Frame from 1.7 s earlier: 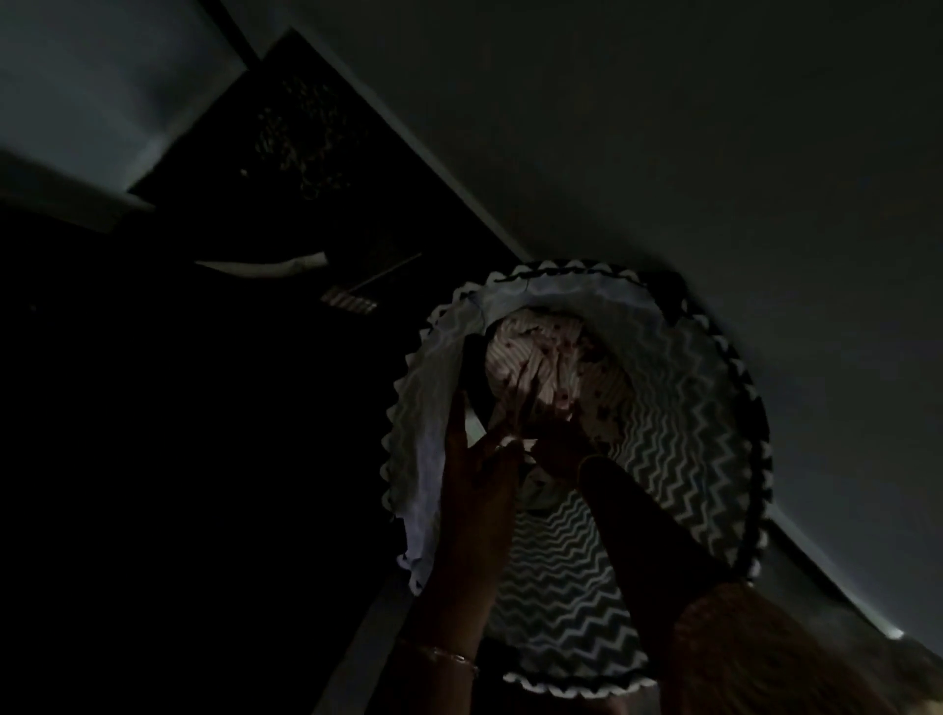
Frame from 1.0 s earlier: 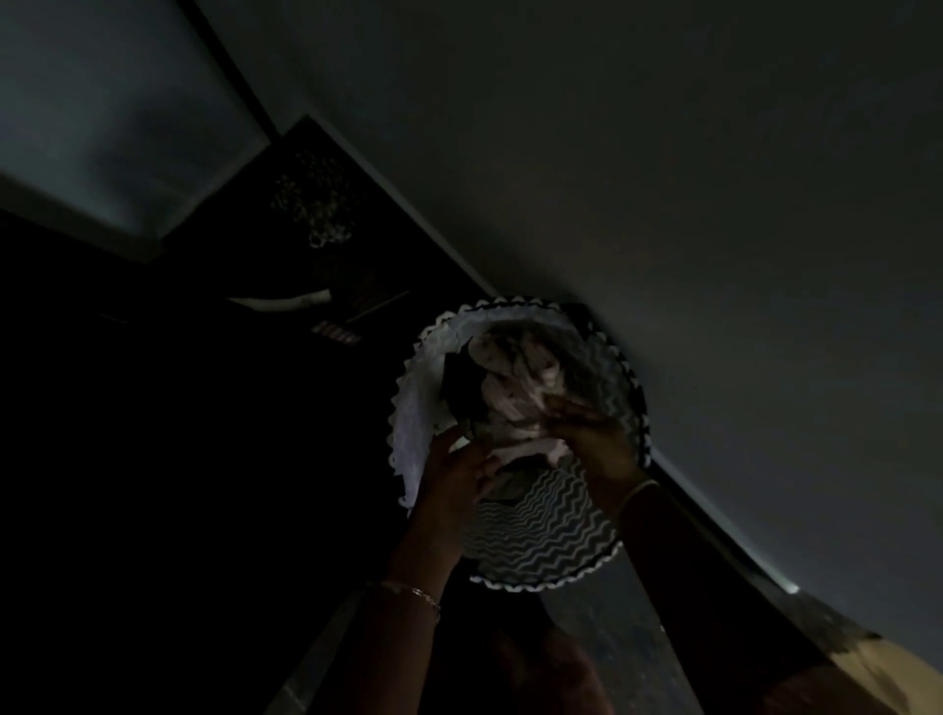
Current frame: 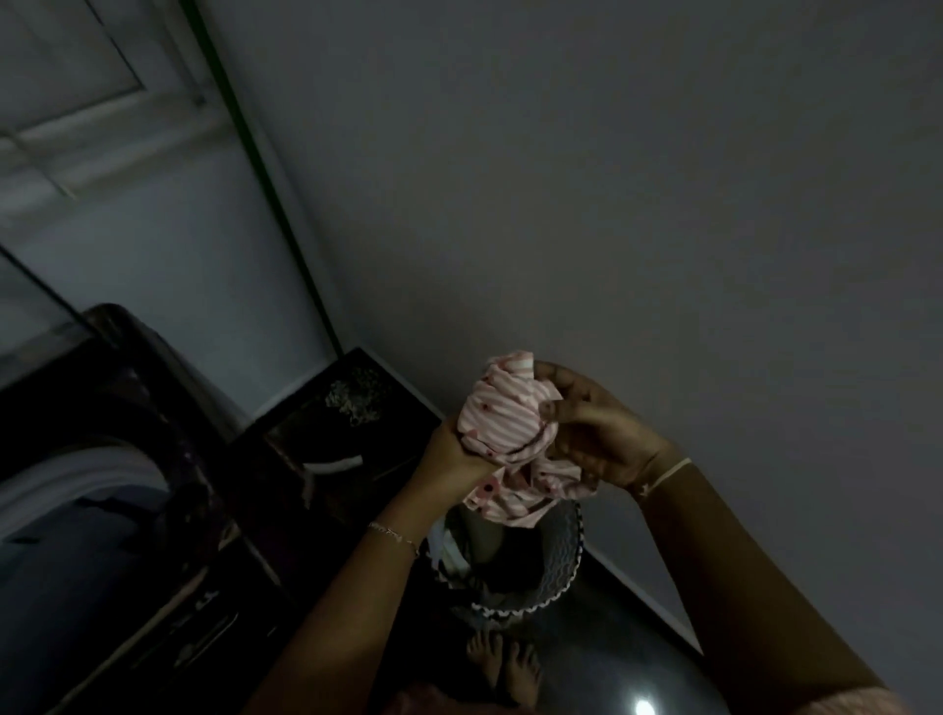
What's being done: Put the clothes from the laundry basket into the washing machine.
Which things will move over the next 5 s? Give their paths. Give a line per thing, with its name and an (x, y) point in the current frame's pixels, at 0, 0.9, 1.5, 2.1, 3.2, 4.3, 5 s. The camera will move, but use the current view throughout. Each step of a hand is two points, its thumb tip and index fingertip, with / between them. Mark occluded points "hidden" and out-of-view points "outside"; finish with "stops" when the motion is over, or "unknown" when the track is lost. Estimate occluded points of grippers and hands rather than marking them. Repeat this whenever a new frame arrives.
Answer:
pink striped garment: (516, 439) (455, 240) (410, 276) (273, 331) (42, 606) hidden hidden
left hand: (513, 452)/(500, 402) (446, 237)/(451, 221) (408, 268)/(412, 251) (268, 323)/(270, 305) (13, 581)/(20, 548) (105, 459)/(115, 451) (466, 442)/(473, 443)
right hand: (534, 420)/(505, 374) (560, 259)/(475, 267) (468, 257)/(408, 265) (338, 283)/(270, 281) (9, 568)/outside (137, 417)/(118, 420) (536, 436)/(524, 435)

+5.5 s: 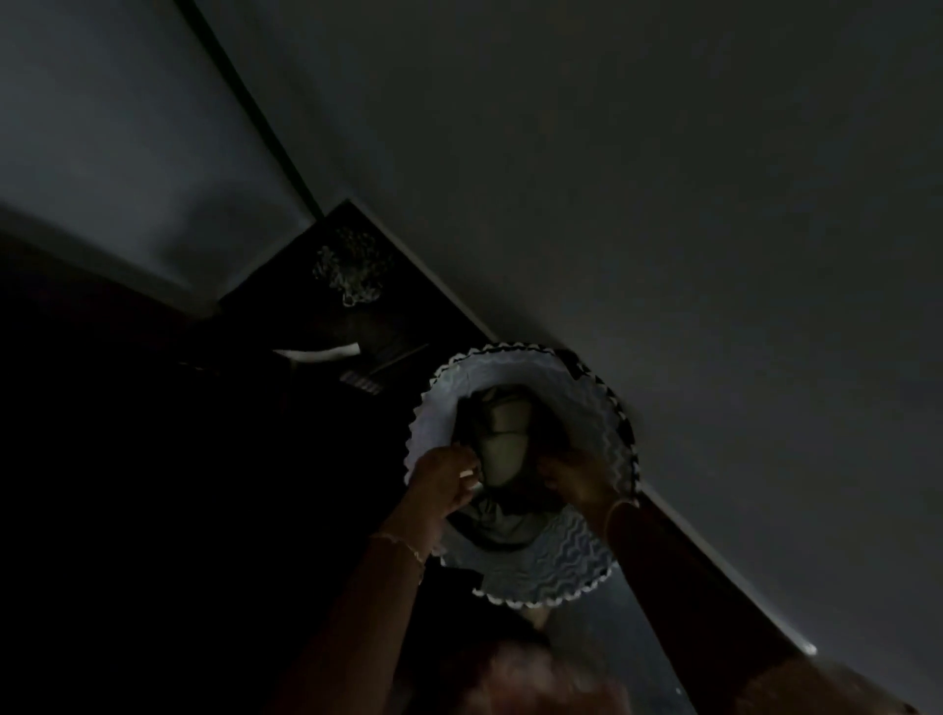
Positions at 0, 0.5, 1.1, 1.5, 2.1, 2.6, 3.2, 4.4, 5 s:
khaki trousers: (504, 438) (499, 427) (506, 448) (494, 477) outside hidden hidden hidden hidden
left hand: (468, 462)/(476, 461) (480, 433)/(483, 436) (466, 470)/(474, 459) (482, 504)/(463, 460) outside/(412, 617) unknown
right hand: (545, 469)/(536, 471) (502, 460)/(509, 430) (522, 438)/(523, 437) (524, 444)/(518, 469) unknown

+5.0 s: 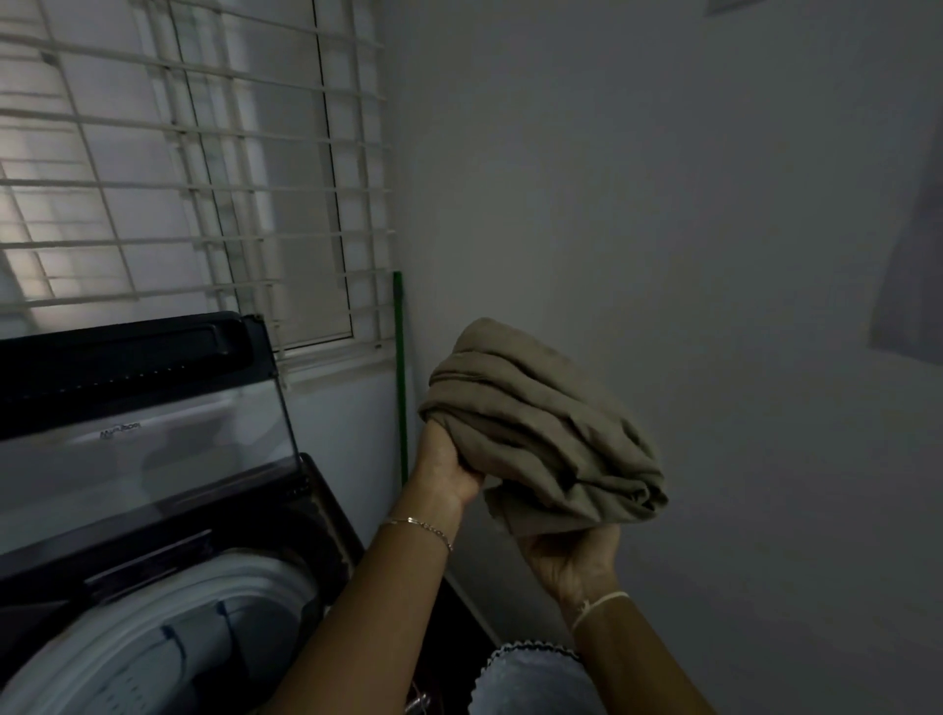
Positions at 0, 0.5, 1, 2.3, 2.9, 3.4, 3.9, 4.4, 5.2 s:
khaki trousers: (542, 432) (520, 453) (424, 486) (207, 654) hidden hidden hidden hidden hidden
left hand: (455, 390)/(485, 390) (453, 454)/(473, 452) (351, 504)/(374, 495) (141, 697)/outside outside (229, 562)/(243, 564) (460, 531)/(465, 534) (530, 622)/(539, 620) unknown
right hand: (597, 477)/(547, 454) (580, 469)/(529, 456) (483, 483)/(444, 474) (264, 608)/(240, 610) (242, 623)/(240, 636) (291, 534)/(270, 535) (506, 525)/(488, 523) (593, 642)/(580, 640) unknown

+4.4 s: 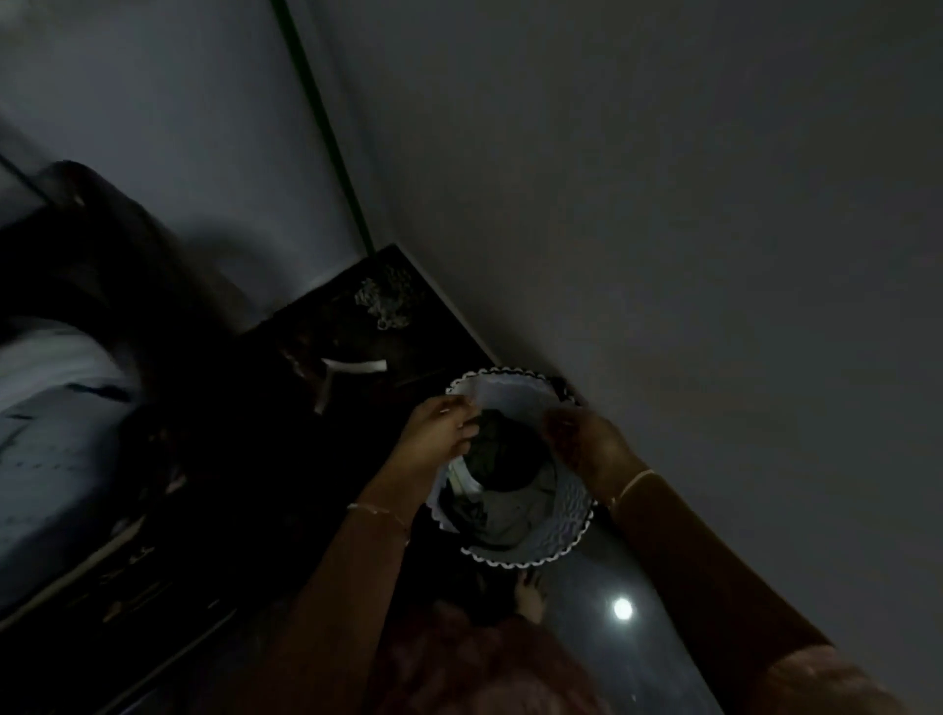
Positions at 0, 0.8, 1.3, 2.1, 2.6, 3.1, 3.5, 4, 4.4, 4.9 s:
dark olive garment: (505, 450) (505, 450) (498, 446) (500, 408) (505, 304) (483, 248) (453, 225) (396, 269) (160, 390) outside

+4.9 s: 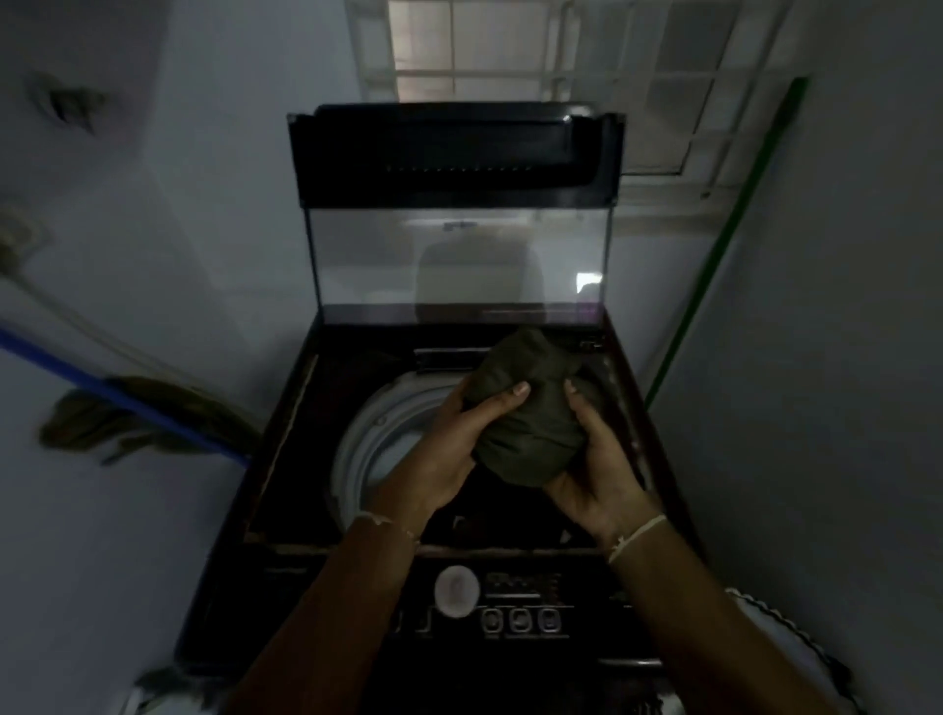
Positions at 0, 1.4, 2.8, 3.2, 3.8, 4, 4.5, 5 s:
white printed cloth: (687, 702) (687, 702) (687, 702) (687, 702) (689, 709) (716, 705) (811, 707) (884, 700)
left hand: (527, 394)/(531, 374) (519, 396)/(537, 402) (720, 691)/(722, 701) unknown
right hand: (561, 390)/(519, 387) (568, 394)/(552, 388) outside unknown

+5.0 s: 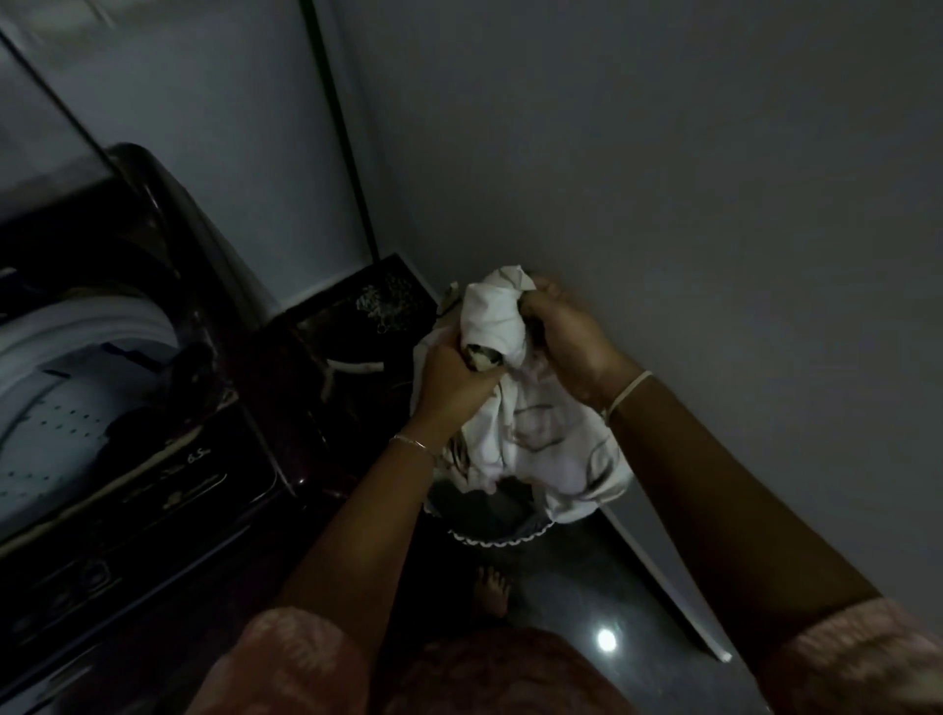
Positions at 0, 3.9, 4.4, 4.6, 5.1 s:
white printed cloth: (519, 401) outside outside outside outside
left hand: (499, 359)/(483, 342) outside outside unknown
right hand: (508, 304)/(498, 305) outside outside unknown

